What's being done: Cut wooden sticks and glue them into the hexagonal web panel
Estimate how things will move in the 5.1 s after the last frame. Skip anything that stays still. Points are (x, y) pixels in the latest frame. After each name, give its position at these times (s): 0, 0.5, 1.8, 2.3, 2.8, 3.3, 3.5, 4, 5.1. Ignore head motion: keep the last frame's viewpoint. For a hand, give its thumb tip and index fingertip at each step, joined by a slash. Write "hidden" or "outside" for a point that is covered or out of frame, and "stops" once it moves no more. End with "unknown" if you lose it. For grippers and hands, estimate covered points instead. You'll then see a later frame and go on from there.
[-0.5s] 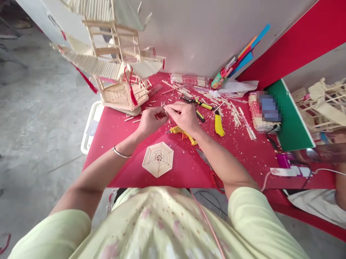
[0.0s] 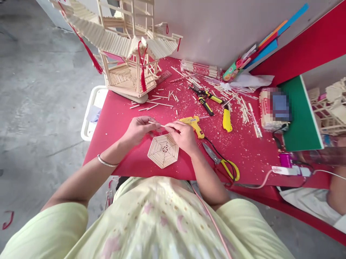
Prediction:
short wooden stick: (162, 126) (163, 132) (165, 134) (165, 134) (165, 134) (165, 134) (165, 134) (165, 134) (176, 119)
left hand: (160, 125)/(158, 126) (159, 133)/(159, 135) (159, 135)/(157, 136) (159, 134)/(158, 136) (159, 134)/(157, 136) (159, 134)/(157, 136) (159, 134)/(157, 136) (159, 134)/(156, 136) (173, 119)/(171, 114)
right hand: (166, 128)/(163, 127) (168, 132)/(165, 130) (172, 136)/(168, 132) (172, 137)/(167, 133) (172, 136)/(168, 133) (172, 137)/(167, 133) (172, 137)/(168, 133) (172, 137)/(168, 133) (183, 128)/(180, 123)

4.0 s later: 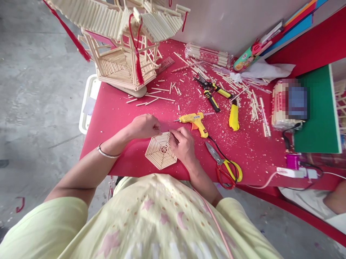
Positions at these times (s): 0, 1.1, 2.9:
short wooden stick: (165, 132) (178, 119) (178, 127)
left hand: (159, 133)/(156, 134) (174, 120)/(172, 113) (184, 125)/(180, 122)
right hand: (173, 136)/(168, 131) (186, 130)/(182, 124) (224, 155)/(225, 156)

